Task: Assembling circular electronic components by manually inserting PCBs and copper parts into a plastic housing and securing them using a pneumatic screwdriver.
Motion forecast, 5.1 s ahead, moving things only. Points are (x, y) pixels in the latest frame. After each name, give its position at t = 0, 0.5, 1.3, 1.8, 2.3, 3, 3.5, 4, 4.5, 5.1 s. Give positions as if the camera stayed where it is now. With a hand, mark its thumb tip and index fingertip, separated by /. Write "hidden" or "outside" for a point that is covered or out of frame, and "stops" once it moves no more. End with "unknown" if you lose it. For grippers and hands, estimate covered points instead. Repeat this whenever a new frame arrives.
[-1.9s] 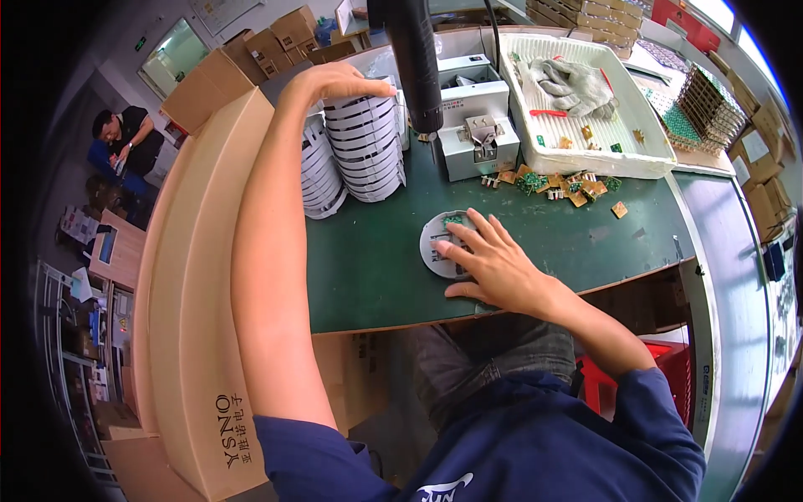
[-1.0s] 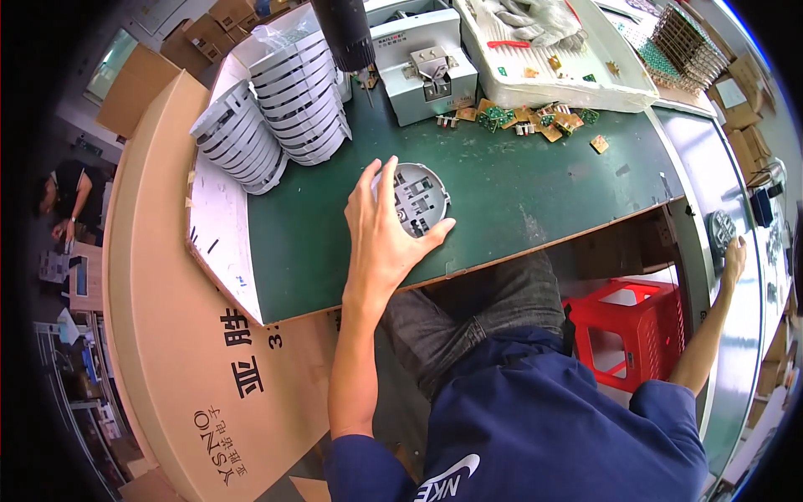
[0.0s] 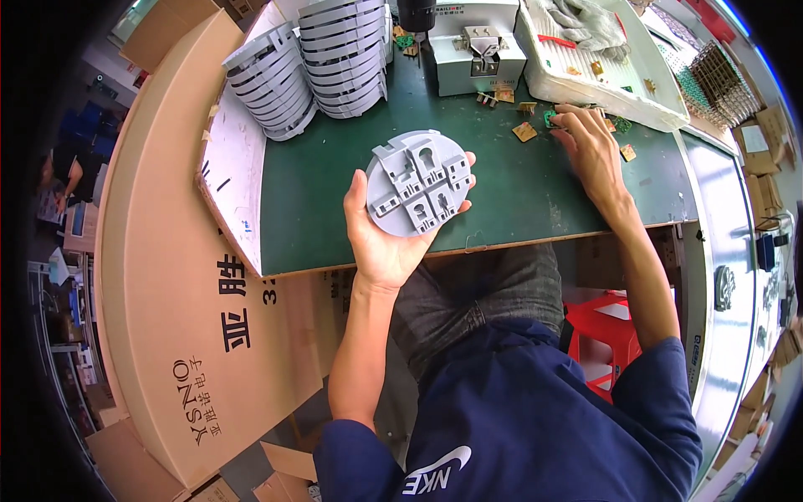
round gray plastic housing: (418, 183) (416, 183) (460, 167) (458, 159) (458, 159) (458, 159) (458, 159) (458, 159) (458, 159) (460, 166)
small green and tan circuit board: (553, 119) (560, 121) (534, 125) (507, 162) (507, 171) (501, 173) (497, 179) (493, 184) (494, 186) (454, 129)
left hand: (348, 164)/(432, 137) (353, 166)/(427, 137) (492, 193)/(458, 135) (505, 169)/(499, 151) (493, 179)/(479, 158) (486, 193)/(484, 175) (476, 189)/(477, 180) (479, 194)/(480, 176) (480, 196)/(482, 180) (494, 202)/(424, 133)
right hand: (558, 132)/(558, 115) (557, 125)/(555, 104) (526, 145)/(527, 102) (503, 187)/(492, 150) (509, 185)/(499, 150) (509, 189)/(493, 143) (498, 198)/(484, 159) (494, 203)/(480, 164) (495, 206)/(480, 168) (468, 137)/(449, 114)

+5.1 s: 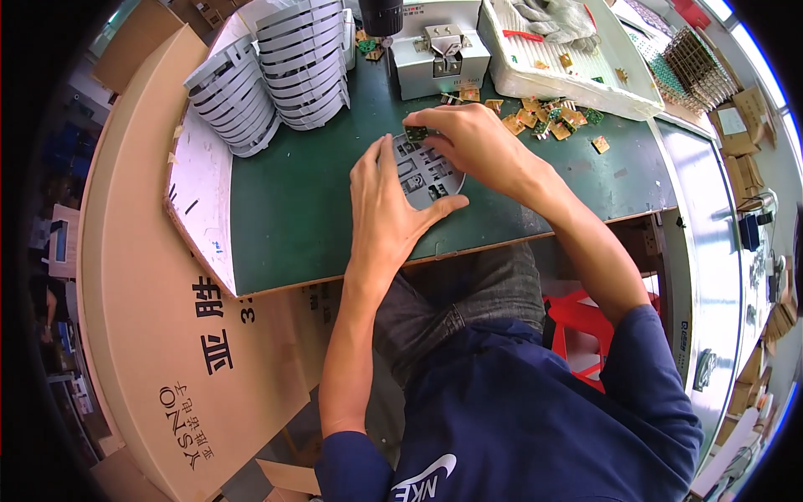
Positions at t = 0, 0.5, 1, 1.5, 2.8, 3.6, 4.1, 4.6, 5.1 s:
round gray plastic housing: (424, 171) (425, 172) (422, 168) (427, 173) (428, 173) (426, 173) (431, 178) (424, 178) (689, 168)
round gray plastic housing: hidden hidden hidden hidden (298, 12) (298, 12) outside outside (347, 152)
small green and tan circuit board: (417, 133) (409, 145) (410, 143) (417, 145) (419, 144) (415, 145) (423, 149) (417, 151) hidden
black powered screwdriver: (381, 16) (381, 16) (381, 16) (378, 4) (416, 37) (390, 39) outside outside outside
left hand: (462, 205)/(386, 139) (460, 196)/(395, 141) (455, 198)/(401, 146) (449, 204)/(404, 147) (451, 207)/(405, 146) (447, 203)/(404, 147) outside (298, 13)/outside (384, 193)/(307, 101)
right hand: (432, 140)/(412, 118) (434, 147)/(410, 131) (440, 153)/(426, 139) outside (368, 40)/(388, 33) (337, 75)/(342, 28) (353, 4)/outside (431, 237)/(413, 182) (706, 174)/(706, 166)

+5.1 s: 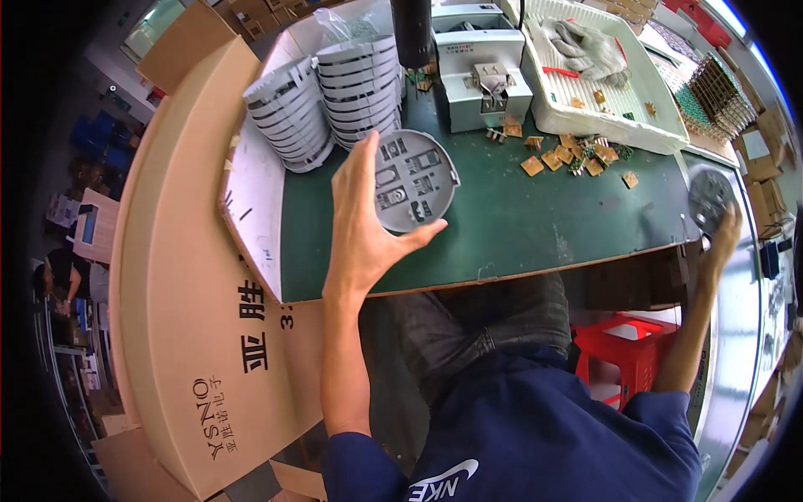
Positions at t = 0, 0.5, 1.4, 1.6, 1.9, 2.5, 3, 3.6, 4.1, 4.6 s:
round gray plastic housing: (711, 201) (732, 285) (715, 395) stops
round gray plastic housing: (408, 181) (410, 191) (452, 209) (457, 207) stops
small green and tan circuit board: hidden hidden (498, 136) (505, 152) (489, 174) (503, 196) (508, 196) (495, 204) (458, 177) (448, 177)
left hand: (436, 220)/(373, 131) (335, 201)/(412, 153) (479, 240)/(440, 185) (495, 225)/(451, 169) (503, 189)/(487, 163) (492, 206)/(490, 192) (489, 209)/(487, 193) (481, 217)/(479, 204) (492, 245)/(420, 175) (483, 235)/(433, 182)
right hand: (727, 207)/(728, 199) (745, 252)/(752, 243) (506, 149)/(512, 133) (509, 169)/(514, 153) (499, 197)/(499, 176) (506, 214)/(495, 184) (509, 217)/(498, 185) (498, 228)/(487, 194) (470, 189)/(460, 163) (461, 179)/(446, 162)

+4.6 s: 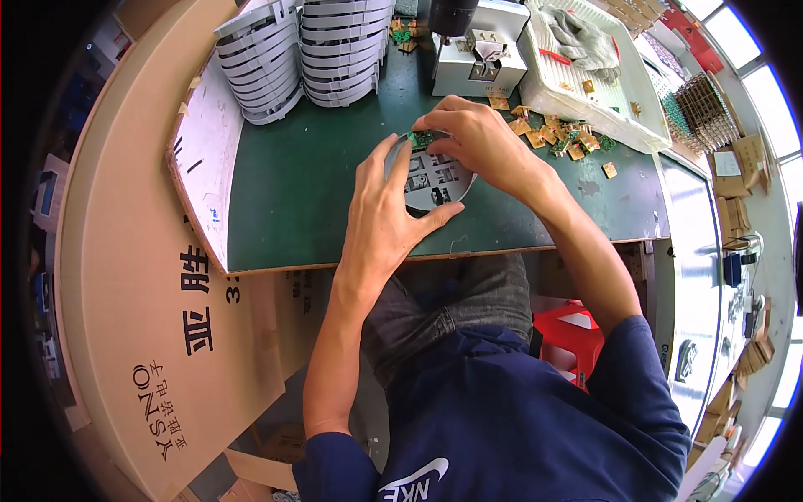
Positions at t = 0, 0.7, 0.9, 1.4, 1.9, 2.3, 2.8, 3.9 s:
black powered screwdriver: (452, 16) (452, 16) (452, 16) (452, 16) outside outside (477, 35) (426, 32)
right hand: (434, 144)/(420, 124) (456, 155)/(431, 137) (460, 155)/(435, 135) (476, 121)/(455, 94) outside outside (435, 2)/outside (376, 44)/(380, 9)

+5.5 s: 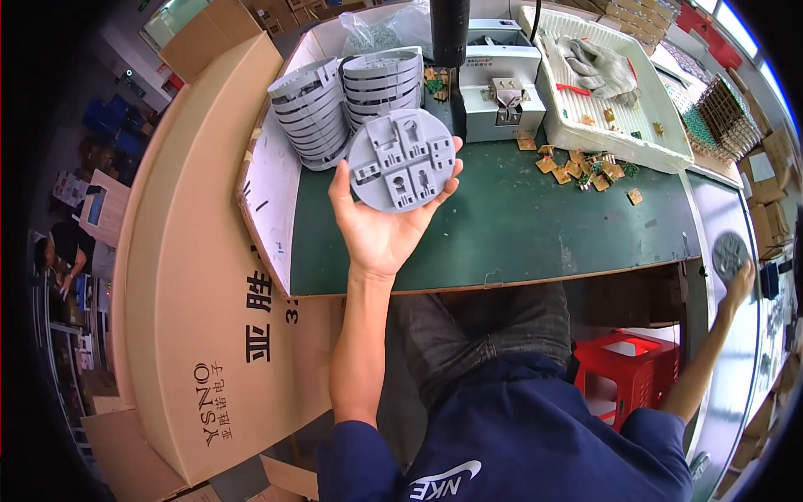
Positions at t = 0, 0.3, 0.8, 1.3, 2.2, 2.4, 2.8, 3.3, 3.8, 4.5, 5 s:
round gray plastic housing: (730, 257) (718, 283) (703, 362) stops
round gray plastic housing: (400, 161) (398, 174) (455, 210) (467, 217) (470, 220) (470, 220) (470, 220) (470, 220) (469, 219) (465, 216) (473, 222)
small green and tan circuit board: hidden hidden (535, 166) (516, 165) (493, 198) (491, 198) (511, 210) (519, 212) (458, 190) (456, 193) (468, 196)
black powered screwdriver: (449, 31) (449, 31) (449, 31) (449, 31) (449, 31) (449, 31) (449, 31) (449, 31) (449, 31) (449, 31) (443, 47)
left hand: (329, 156)/(416, 119) (323, 173)/(416, 132) (473, 238)/(451, 177) (494, 245)/(458, 182) (474, 191)/(486, 188) (480, 194)/(482, 192) (497, 215)/(495, 200) (500, 226)/(498, 210) (497, 249)/(442, 181) (494, 248)/(445, 195) (493, 255)/(453, 198)
right hand: (750, 265)/(753, 260) (732, 280)/(737, 279) (547, 161)/(545, 141) (517, 174)/(516, 164) (495, 219)/(492, 185) (504, 213)/(496, 179) (514, 223)/(501, 197) (522, 224)/(504, 196) (469, 196)/(460, 176) (483, 198)/(469, 185) outside

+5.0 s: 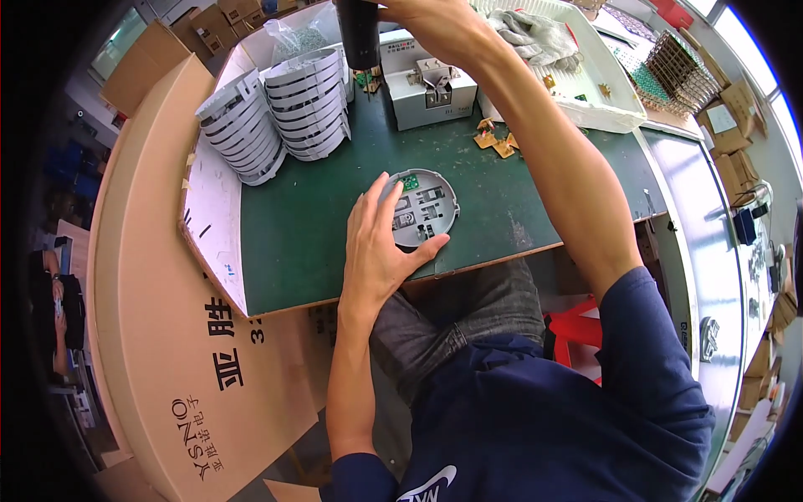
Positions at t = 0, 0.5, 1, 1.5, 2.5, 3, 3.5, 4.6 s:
round gray plastic housing: (418, 208) (419, 210) (417, 210) (418, 209) (421, 209) (424, 206) (416, 211) (706, 263)
round gray plastic housing: hidden hidden hidden (283, 230) (283, 230) (283, 230) (296, 228) (382, 192)
black powered screwdriver: (359, 31) (435, 31) (445, 52) (407, 86) (387, 97) (411, 66) (366, 33) (366, 33)
left hand: (444, 239)/(395, 186) (444, 242)/(395, 188) (443, 242)/(395, 188) (444, 240)/(397, 183) (446, 240)/(400, 183) (452, 239)/(401, 181) (327, 247)/(274, 194) (310, 190)/(403, 157)
right hand: outside outside outside (360, 73)/(372, 59) (344, 102)/(365, 94) (367, 66)/(377, 59) (420, 204)/(412, 137) (717, 249)/(724, 243)

